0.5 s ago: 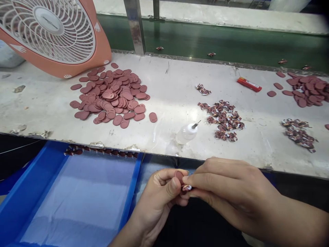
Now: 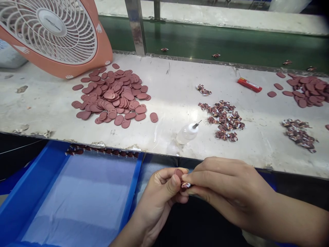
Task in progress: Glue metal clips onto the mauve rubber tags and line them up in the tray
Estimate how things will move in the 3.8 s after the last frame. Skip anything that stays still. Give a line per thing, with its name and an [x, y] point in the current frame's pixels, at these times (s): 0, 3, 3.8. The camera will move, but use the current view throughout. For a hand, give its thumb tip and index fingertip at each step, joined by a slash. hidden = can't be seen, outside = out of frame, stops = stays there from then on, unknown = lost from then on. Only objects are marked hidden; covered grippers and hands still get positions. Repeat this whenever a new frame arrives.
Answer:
clear glue bottle with needle tip: [187, 134] [187, 134] [195, 149]
mauve oval rubber tag: hidden [97, 118] [124, 133]
left hand: [180, 174]/[187, 179] [96, 118]/[97, 118] [123, 132]/[123, 132]
right hand: [195, 184]/[186, 188] [189, 146]/[193, 129] [175, 157]/[181, 146]

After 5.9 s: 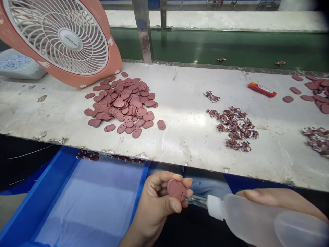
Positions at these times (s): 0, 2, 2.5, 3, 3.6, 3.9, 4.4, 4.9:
clear glue bottle with needle tip: hidden [201, 140] [192, 140] stops
mauve oval rubber tag: [176, 190] hidden hidden [187, 183] [193, 197] [192, 197] stops
small metal clip: hidden hidden [250, 144] [260, 169] [207, 195] [203, 197] [201, 205] [199, 209]

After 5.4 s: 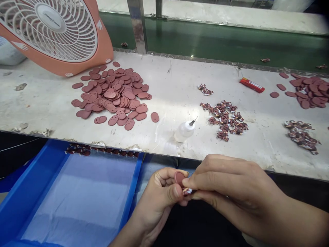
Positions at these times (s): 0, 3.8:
left hand: [183, 190]/[183, 185] [95, 146]/[85, 137]
right hand: [197, 191]/[190, 195] [188, 150]/[204, 129]

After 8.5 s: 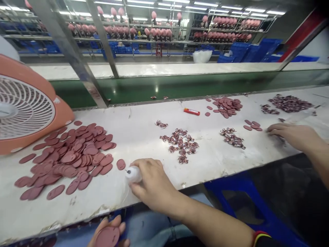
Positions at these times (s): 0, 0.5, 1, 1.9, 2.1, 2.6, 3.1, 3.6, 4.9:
mauve oval rubber tag: hidden hidden hidden [154, 242] [154, 241] [152, 232] [153, 231] [155, 230] [138, 236]
small metal clip: hidden [193, 156] [196, 195] [157, 243] [155, 245] outside outside [157, 242] [140, 239]
right hand: [130, 187]/[130, 169] [197, 165]/[193, 154] [199, 197]/[194, 193] [166, 241]/[150, 244] [166, 245]/outside [157, 244]/outside [161, 240]/outside [167, 235]/outside [146, 238]/[127, 239]

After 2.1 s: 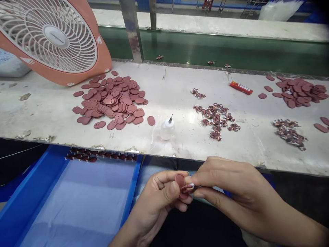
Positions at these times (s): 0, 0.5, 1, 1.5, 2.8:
mauve oval rubber tag: [181, 185] [177, 178] [179, 178] [180, 178] [165, 176]
small metal clip: [189, 187] [183, 187] [188, 189] [187, 186] [169, 178]
right hand: [199, 192]/[185, 187] [192, 187]/[183, 193] [196, 186]/[186, 192] [197, 185]/[189, 190] [175, 179]/[162, 173]

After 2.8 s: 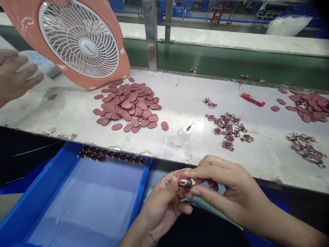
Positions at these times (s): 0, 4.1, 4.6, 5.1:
left hand: [178, 177]/[189, 176] [106, 158]/[102, 158] [105, 156]/[101, 157] [122, 138]/[119, 130]

